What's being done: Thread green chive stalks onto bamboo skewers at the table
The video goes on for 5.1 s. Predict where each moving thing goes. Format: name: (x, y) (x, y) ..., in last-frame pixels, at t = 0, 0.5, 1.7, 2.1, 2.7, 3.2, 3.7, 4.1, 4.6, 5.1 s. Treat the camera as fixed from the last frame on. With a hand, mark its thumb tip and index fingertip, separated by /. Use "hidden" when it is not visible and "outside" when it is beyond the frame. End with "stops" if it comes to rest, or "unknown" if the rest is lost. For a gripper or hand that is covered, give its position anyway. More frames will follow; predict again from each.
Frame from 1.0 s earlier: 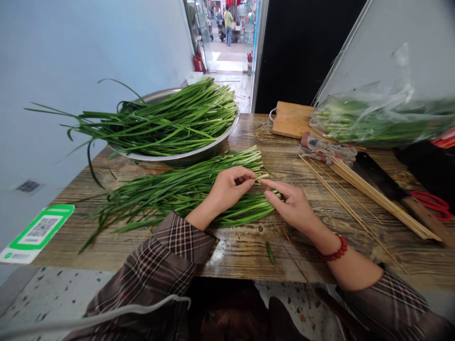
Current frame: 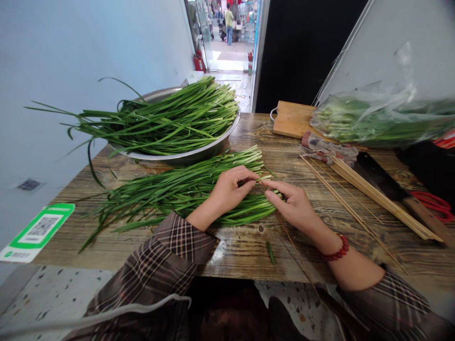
left hand: (254, 182)/(261, 183) (254, 183)/(256, 183) (258, 189)/(264, 192) (248, 186)/(252, 186) (250, 181)/(254, 179) (254, 183)/(257, 185) (255, 183)/(257, 183) (257, 184)/(258, 184) (257, 184)/(258, 186) (257, 186)/(261, 188)
right hand: (267, 193)/(258, 184) (267, 193)/(268, 166) (266, 192)/(265, 183) (265, 194)/(264, 185) (266, 193)/(263, 186) (267, 192)/(261, 182) (266, 193)/(258, 182) (267, 193)/(259, 182) (267, 192)/(260, 184) (266, 192)/(265, 179)

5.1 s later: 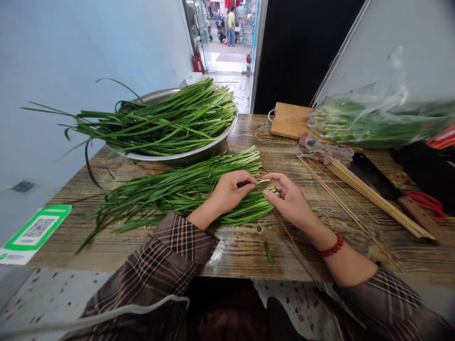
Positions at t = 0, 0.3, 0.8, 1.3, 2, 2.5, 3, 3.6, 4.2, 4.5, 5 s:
left hand: (254, 186)/(258, 189) (252, 183)/(257, 186) (250, 186)/(252, 186) (246, 176)/(251, 176) (251, 191)/(253, 189) (249, 178)/(252, 176) (252, 181)/(257, 182) (253, 181)/(259, 181) (255, 186)/(260, 186) (249, 181)/(255, 181) (239, 184)/(240, 187)
right hand: (263, 192)/(262, 180) (263, 192)/(263, 186) (264, 193)/(262, 186) (265, 192)/(262, 186) (263, 194)/(262, 187) (264, 193)/(263, 185) (264, 192)/(259, 183) (265, 192)/(259, 183) (265, 191)/(264, 181) (264, 194)/(266, 190) (262, 197)/(264, 193)

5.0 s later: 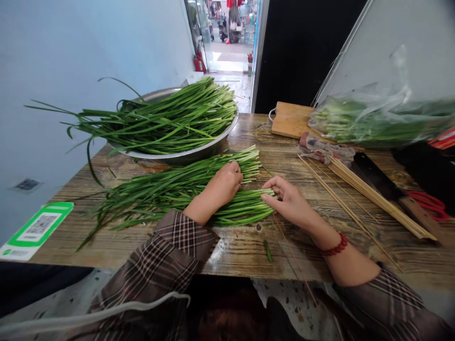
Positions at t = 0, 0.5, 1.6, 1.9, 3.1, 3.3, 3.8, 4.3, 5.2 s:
left hand: (239, 183)/(240, 186) (245, 177)/(248, 180) (252, 182)/(256, 183) (252, 183)/(256, 185) (242, 179)/(247, 181) (240, 181)/(243, 184) (241, 179)/(241, 183) (242, 179)/(246, 180) (250, 181)/(253, 181)
right hand: (262, 196)/(263, 192) (261, 194)/(258, 186) (263, 193)/(256, 183) (262, 193)/(256, 184) (262, 195)/(260, 187) (262, 196)/(259, 188) (261, 195)/(258, 188) (262, 194)/(258, 185) (264, 191)/(259, 182)

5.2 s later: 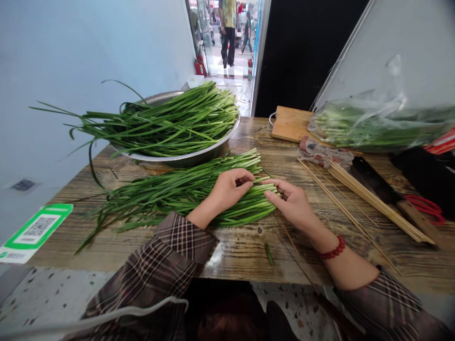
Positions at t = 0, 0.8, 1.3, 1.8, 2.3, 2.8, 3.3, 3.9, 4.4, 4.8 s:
right hand: (265, 194)/(260, 185) (265, 194)/(260, 185) (265, 194)/(264, 175) (264, 197)/(266, 187) (263, 200)/(264, 191) (263, 195)/(260, 187) (264, 195)/(260, 185) (263, 196)/(260, 186) (264, 195)/(263, 177) (264, 195)/(264, 178)

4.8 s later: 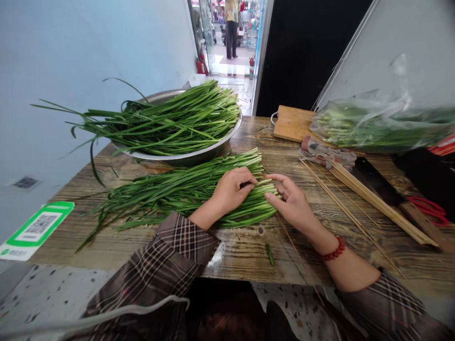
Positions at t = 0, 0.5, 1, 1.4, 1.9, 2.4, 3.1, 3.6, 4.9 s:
bamboo skewer: (291, 242) (292, 241) (295, 238) (302, 218) (294, 211) (292, 207) (289, 224) (284, 234) (281, 231)
row of green chive stalks: (216, 212) (216, 209) (209, 206) (205, 202) (202, 201) (205, 202) (203, 207) (206, 209) (214, 211)
left hand: (253, 185)/(257, 188) (255, 185)/(260, 190) (261, 187)/(257, 193) (252, 174)/(249, 178) (251, 174)/(243, 185) unknown
right hand: (266, 194)/(265, 178) (265, 192)/(267, 183) (270, 186)/(266, 173) (277, 197)/(269, 194) (272, 191)/(265, 191) (270, 190)/(265, 194) (257, 182)/(262, 177) (262, 181)/(262, 187) (260, 183)/(261, 193)

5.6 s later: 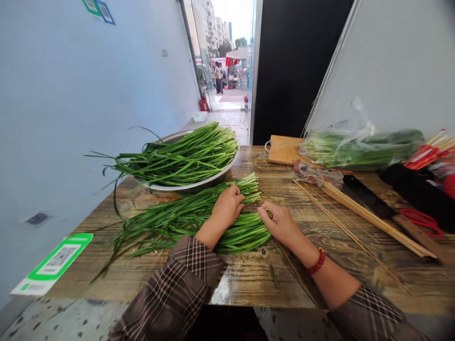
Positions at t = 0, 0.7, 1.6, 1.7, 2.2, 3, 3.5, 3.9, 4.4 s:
left hand: (243, 205)/(245, 203) (248, 201)/(251, 200) (251, 203)/(253, 202) (252, 203)/(254, 202) (251, 202)/(254, 203) (252, 204)/(255, 205) (255, 210)/(258, 213) (244, 205)/(248, 205) (242, 207)/(245, 208)
right hand: (260, 210)/(262, 218) (259, 207)/(256, 210) (261, 207)/(257, 207) (261, 207)/(257, 207) (261, 208)/(256, 205) (261, 208)/(261, 193) (261, 207)/(263, 207) (261, 209)/(262, 209) (260, 210)/(259, 208)

